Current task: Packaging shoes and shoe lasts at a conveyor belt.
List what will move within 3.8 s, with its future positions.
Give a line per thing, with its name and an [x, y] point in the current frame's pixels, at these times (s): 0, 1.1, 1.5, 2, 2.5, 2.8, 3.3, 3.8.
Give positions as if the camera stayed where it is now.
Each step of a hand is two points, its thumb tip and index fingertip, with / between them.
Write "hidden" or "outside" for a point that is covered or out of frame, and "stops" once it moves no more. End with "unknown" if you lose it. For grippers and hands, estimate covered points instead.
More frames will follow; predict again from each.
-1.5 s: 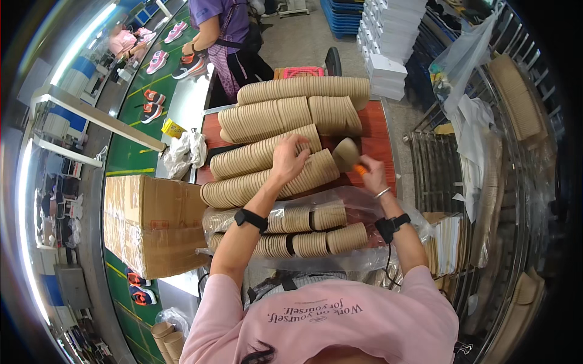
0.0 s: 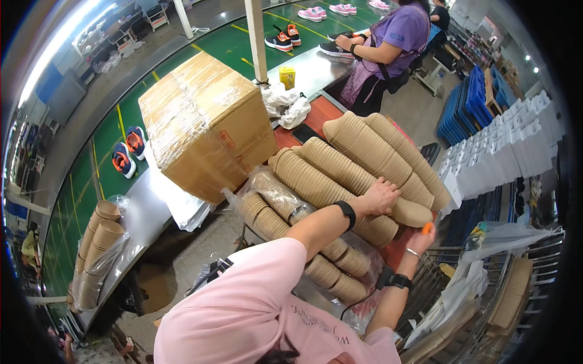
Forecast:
brown cardboard shoe insert: [410, 213] [149, 238] [133, 157] hidden hidden hidden hidden hidden
white tissue paper sheet: hidden hidden [137, 163] [110, 146] [116, 143] [127, 152] [142, 153] [144, 152]
navy and orange sneaker: [123, 160] [123, 160] [123, 160] [123, 160] [123, 160] [123, 160] [137, 151] [133, 144]
left hand: [388, 211]/[397, 193] [144, 241]/[149, 232] [138, 166]/[135, 160] [152, 170]/[165, 164] [125, 140]/[128, 133] [133, 159]/[130, 149] [136, 153]/[139, 159] [138, 141]/[140, 140]
right hand: [424, 225]/[428, 218] [208, 123]/[207, 115] [134, 150]/[130, 142] [99, 123]/[106, 95] [101, 140]/[101, 138] [119, 147]/[123, 130] [145, 156]/[149, 142] [146, 155]/[151, 140]

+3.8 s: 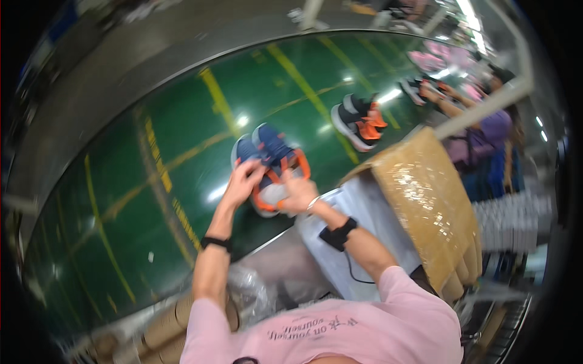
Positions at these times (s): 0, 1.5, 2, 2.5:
navy and orange sneaker: [256, 177] [287, 188] [287, 188] hidden
left hand: [262, 173]/[264, 171] [307, 162]/[294, 171] [401, 328]/[403, 332] [409, 349]/[405, 347]
right hand: [281, 202]/[288, 179] [291, 256]/[290, 245] [371, 330]/[375, 328] [405, 356]/[409, 354]

